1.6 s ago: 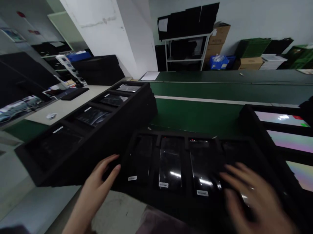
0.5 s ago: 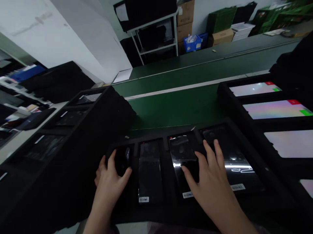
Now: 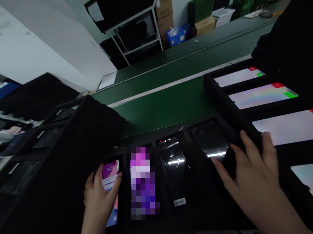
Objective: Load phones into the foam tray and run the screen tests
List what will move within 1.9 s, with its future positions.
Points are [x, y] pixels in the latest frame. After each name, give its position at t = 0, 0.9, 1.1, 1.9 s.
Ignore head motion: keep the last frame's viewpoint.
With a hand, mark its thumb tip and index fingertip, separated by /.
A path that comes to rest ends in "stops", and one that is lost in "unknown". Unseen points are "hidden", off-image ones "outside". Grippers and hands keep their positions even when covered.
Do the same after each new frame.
left hand: [116, 168]/[99, 165] [89, 202]/[84, 188] unknown
right hand: [215, 159]/[223, 144] [229, 164]/[230, 152] [239, 164]/[237, 149] [187, 188]/[182, 182]

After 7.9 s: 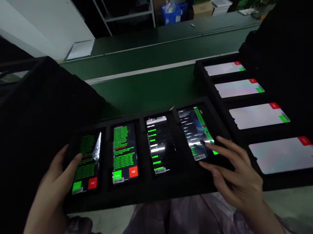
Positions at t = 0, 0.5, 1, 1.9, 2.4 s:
right hand: [213, 162]/[201, 162] [211, 156]/[200, 151] [165, 177]/[157, 178] [146, 152]/[141, 150] [155, 162]/[149, 166]

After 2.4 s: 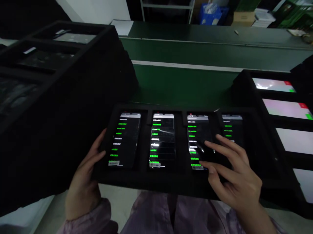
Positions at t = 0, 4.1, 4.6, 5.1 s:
black foam tray of phones: [29, 72] [199, 174] [178, 140] [189, 143]
right hand: [209, 160]/[199, 163] [263, 217]/[240, 220] outside/[312, 159] [197, 159]/[197, 138]

